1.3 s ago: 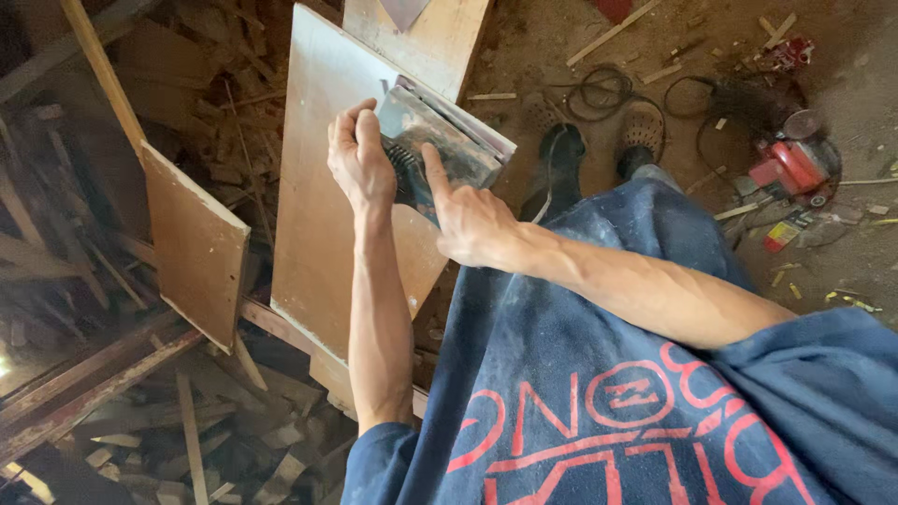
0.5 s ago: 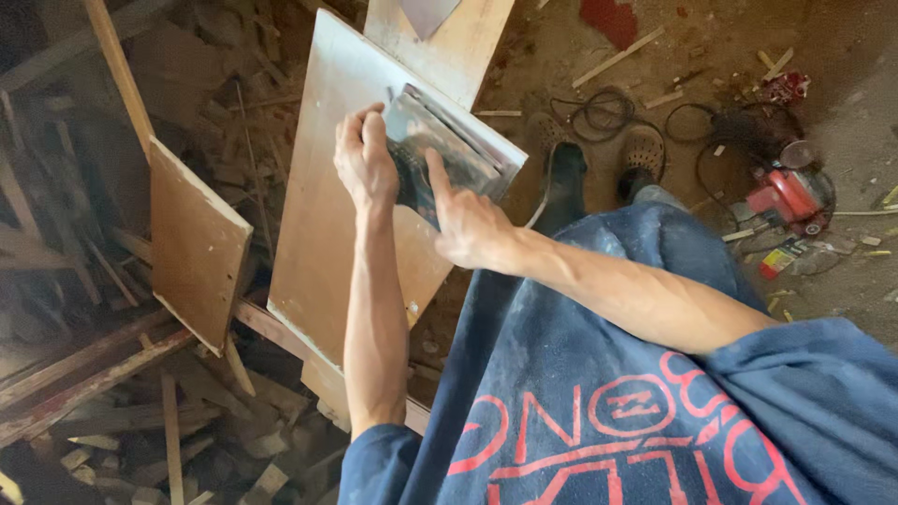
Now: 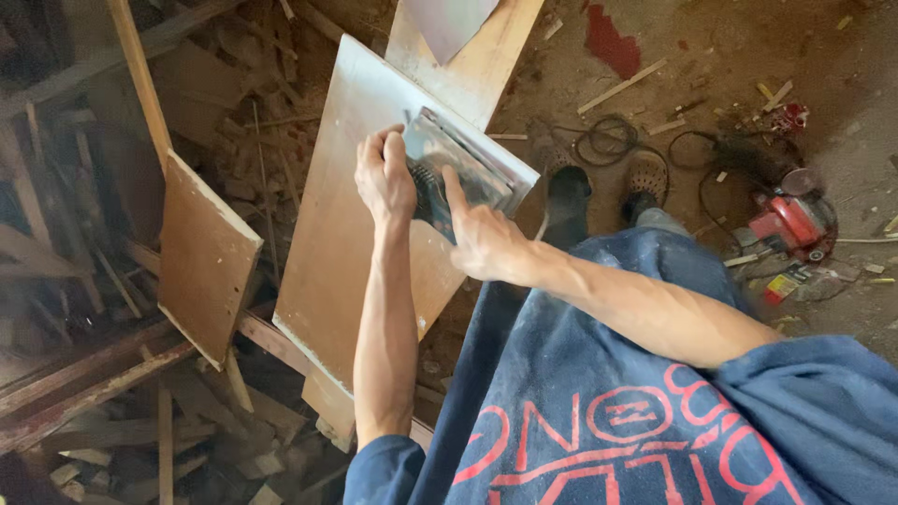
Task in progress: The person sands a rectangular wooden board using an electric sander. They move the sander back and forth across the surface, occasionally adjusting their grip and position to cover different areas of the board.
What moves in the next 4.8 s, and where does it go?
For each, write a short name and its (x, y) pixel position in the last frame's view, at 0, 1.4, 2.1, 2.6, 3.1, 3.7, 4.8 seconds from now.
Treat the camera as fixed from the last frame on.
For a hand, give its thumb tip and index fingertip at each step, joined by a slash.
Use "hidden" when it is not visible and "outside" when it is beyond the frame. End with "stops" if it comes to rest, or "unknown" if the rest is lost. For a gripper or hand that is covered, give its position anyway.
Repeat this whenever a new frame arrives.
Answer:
gray-blue electric sander: (455, 174) (401, 124) (475, 183) (452, 168) (407, 122) (383, 80) (385, 129)
left hand: (391, 132)/(396, 125) (330, 77)/(338, 69) (412, 151)/(417, 145) (387, 132)/(393, 127) (328, 81)/(338, 74) (301, 30)/(311, 26) (366, 155)/(361, 146)
right hand: (461, 244)/(460, 160) (401, 200)/(406, 108) (467, 259)/(481, 174) (463, 246)/(458, 157) (413, 205)/(409, 108) (391, 155)/(385, 58) (397, 175)/(394, 85)

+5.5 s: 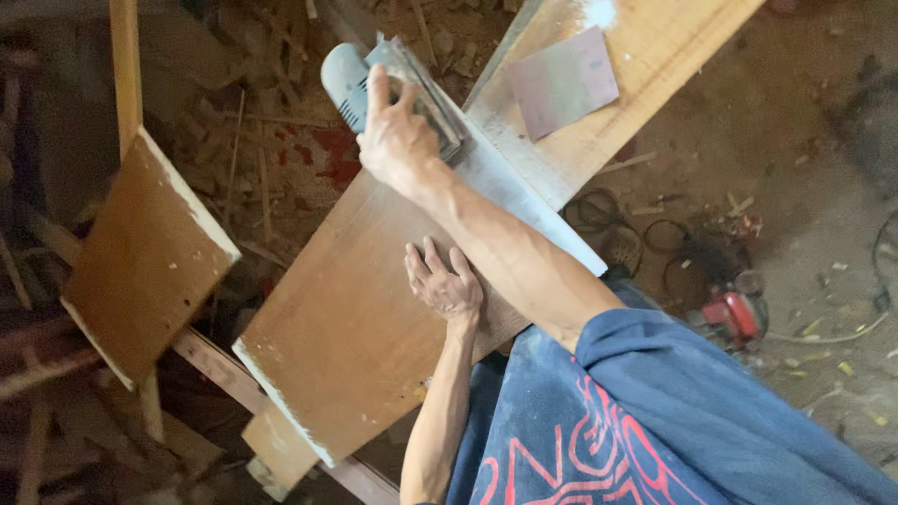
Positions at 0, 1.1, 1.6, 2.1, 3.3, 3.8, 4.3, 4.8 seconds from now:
gray-blue electric sander: (393, 101) (446, 158) (395, 94) (389, 87) (406, 102) (405, 110) (428, 131) (445, 163)
right hand: (374, 133)/(382, 61) (425, 207)/(451, 133) (374, 133)/(394, 61) (372, 127)/(382, 52) (386, 138)/(411, 62) (380, 146)/(407, 73) (404, 166)/(436, 93) (422, 205)/(455, 131)

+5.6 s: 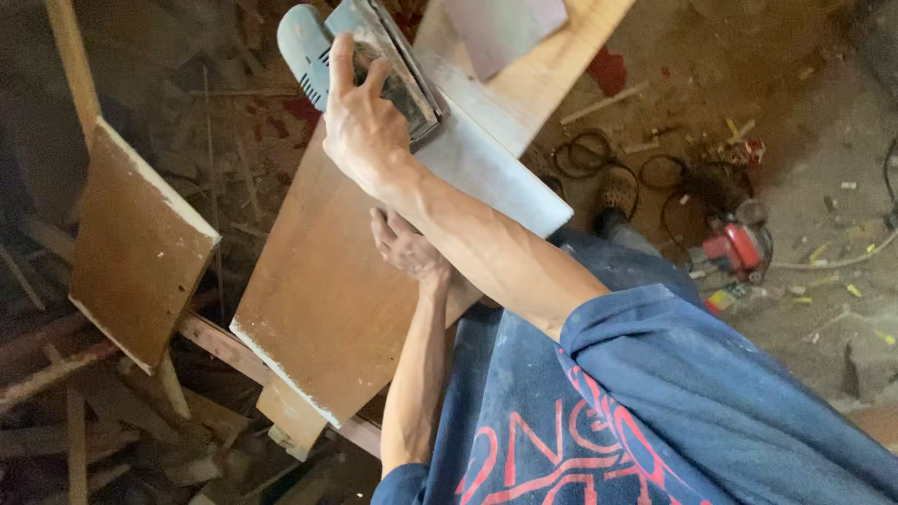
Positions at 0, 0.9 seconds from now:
gray-blue electric sander: (361, 73) (505, 231)
right hand: (343, 117)/(348, 33) (493, 281)/(493, 203)

